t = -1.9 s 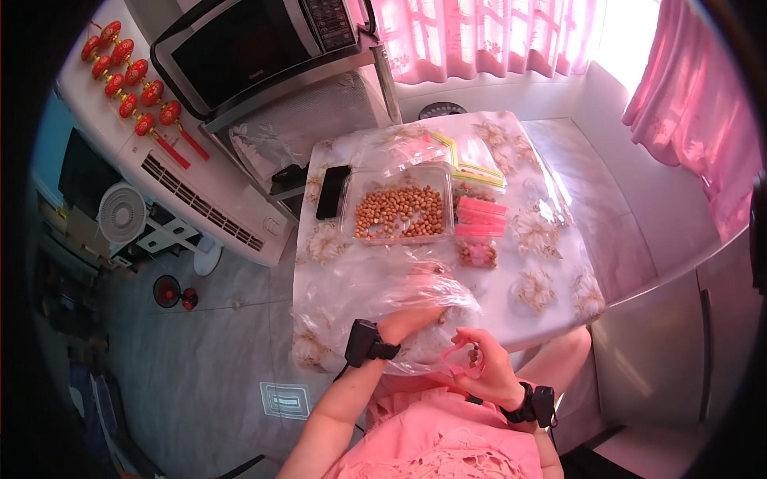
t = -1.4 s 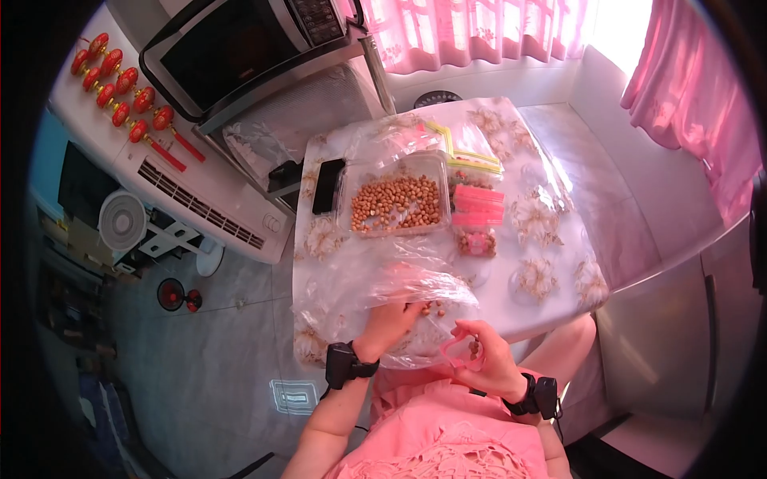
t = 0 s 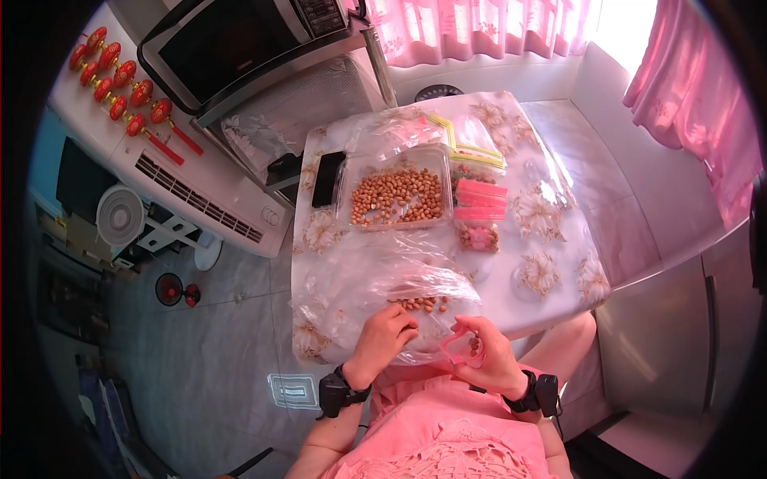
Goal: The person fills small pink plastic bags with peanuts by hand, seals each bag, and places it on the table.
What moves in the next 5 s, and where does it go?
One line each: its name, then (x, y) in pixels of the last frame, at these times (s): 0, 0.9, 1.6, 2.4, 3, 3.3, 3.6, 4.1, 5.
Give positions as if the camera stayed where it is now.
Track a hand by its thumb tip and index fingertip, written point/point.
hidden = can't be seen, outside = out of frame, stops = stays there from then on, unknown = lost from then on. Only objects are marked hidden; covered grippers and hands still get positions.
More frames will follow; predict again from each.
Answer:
left hand: (415, 333)/(414, 325) (420, 328)/(419, 319) (404, 325)/(398, 308) (397, 313)/(395, 304) (406, 323)/(406, 313) (442, 348)/(447, 337) (442, 343)/(445, 333) (451, 353)/(451, 337) (400, 314)/(395, 300)

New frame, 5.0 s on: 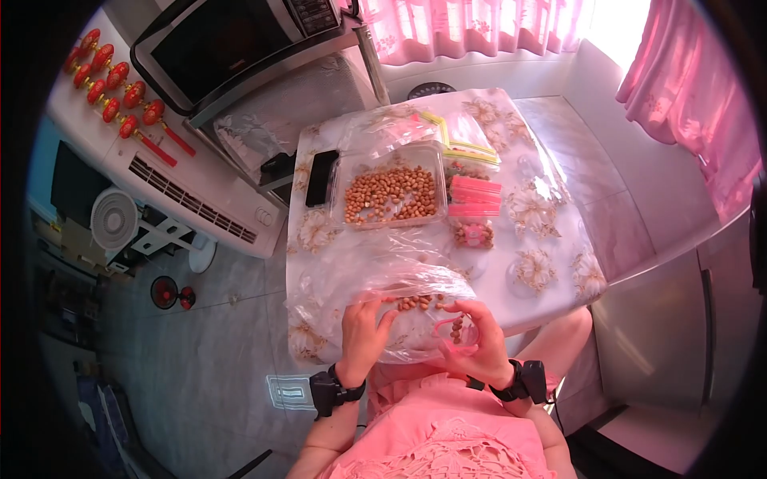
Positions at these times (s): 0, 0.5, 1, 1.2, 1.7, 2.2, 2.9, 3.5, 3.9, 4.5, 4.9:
left hand: (395, 312)/(390, 298) (390, 304)/(387, 299) (441, 337)/(440, 327) (446, 335)/(447, 322) (406, 313)/(406, 300) (408, 308)/(410, 298) (414, 321)/(413, 310) (449, 330)/(453, 316) (417, 319)/(415, 311) (396, 301)/(386, 296) (398, 306)/(390, 301)

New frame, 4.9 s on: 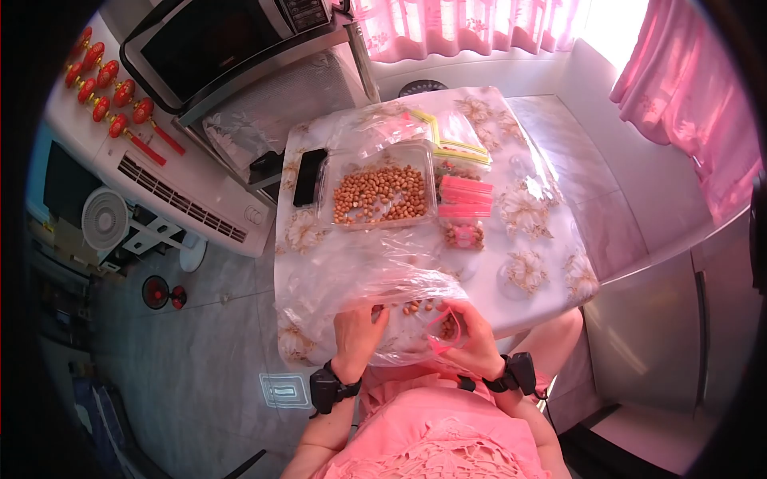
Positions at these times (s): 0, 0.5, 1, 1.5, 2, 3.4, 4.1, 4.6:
left hand: (387, 308)/(380, 303) (436, 342)/(436, 328) (401, 319)/(398, 309) (406, 320)/(401, 314) (432, 332)/(428, 319) (438, 335)/(439, 326) (392, 308)/(387, 299) (396, 309)/(393, 304)

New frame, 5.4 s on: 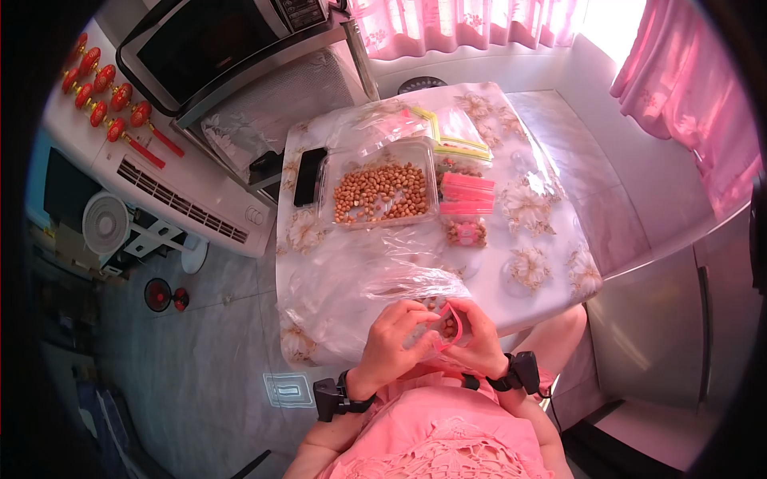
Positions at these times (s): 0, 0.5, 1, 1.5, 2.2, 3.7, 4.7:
left hand: (435, 332)/(434, 320) (381, 303)/(374, 289) (392, 303)/(381, 290) (396, 310)/(394, 298) (398, 314)/(395, 296) (392, 314)/(393, 305) (387, 314)/(391, 305)

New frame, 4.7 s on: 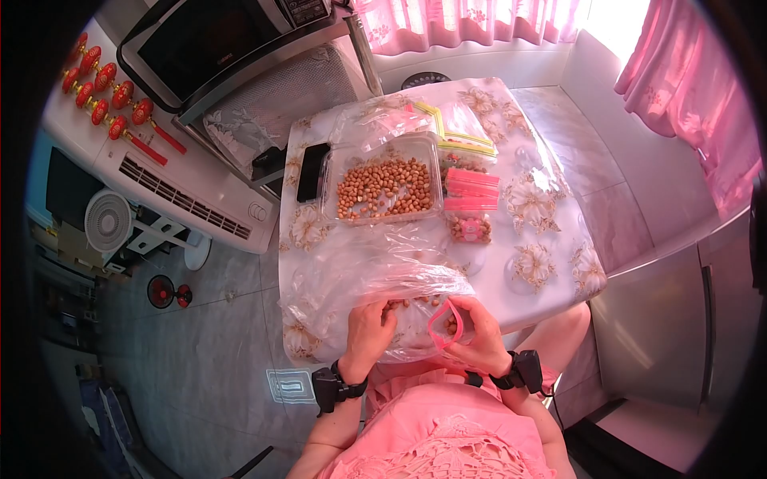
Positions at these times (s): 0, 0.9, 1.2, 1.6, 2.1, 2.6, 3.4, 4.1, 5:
left hand: (390, 311)/(394, 302) (399, 311)/(394, 301) (403, 311)/(398, 303) (403, 312)/(395, 303) (401, 311)/(397, 307) (443, 337)/(436, 327) (388, 321)/(386, 311) (448, 332)/(443, 318) (394, 317)/(390, 303)

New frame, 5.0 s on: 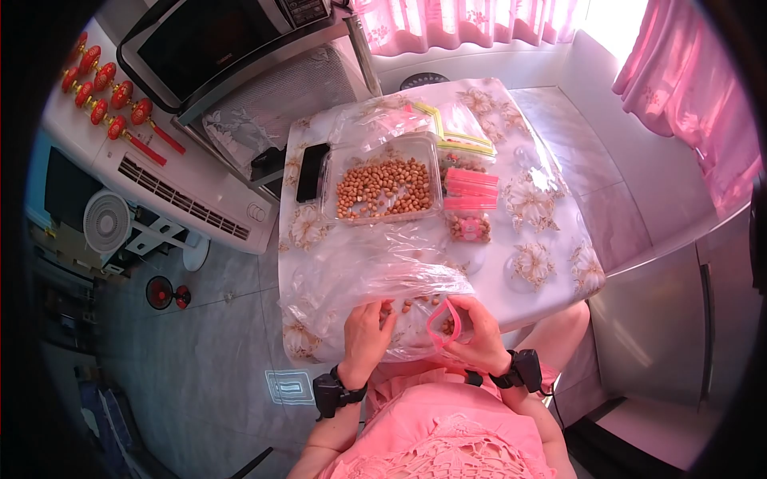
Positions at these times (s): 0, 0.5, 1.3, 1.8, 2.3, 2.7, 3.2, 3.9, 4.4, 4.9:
small heap of loose peanuts: (423, 298) (423, 298) (423, 298) (423, 298) (423, 298) (423, 298) (423, 298) (423, 298) (423, 298) (417, 279)
left hand: (395, 316)/(390, 302) (439, 332)/(434, 319) (408, 313)/(400, 305) (426, 326)/(420, 316) (438, 333)/(436, 321) (418, 294)/(414, 270) (396, 252)/(408, 244) (355, 288)/(353, 282) (402, 290)/(398, 271) (439, 291)/(444, 273)

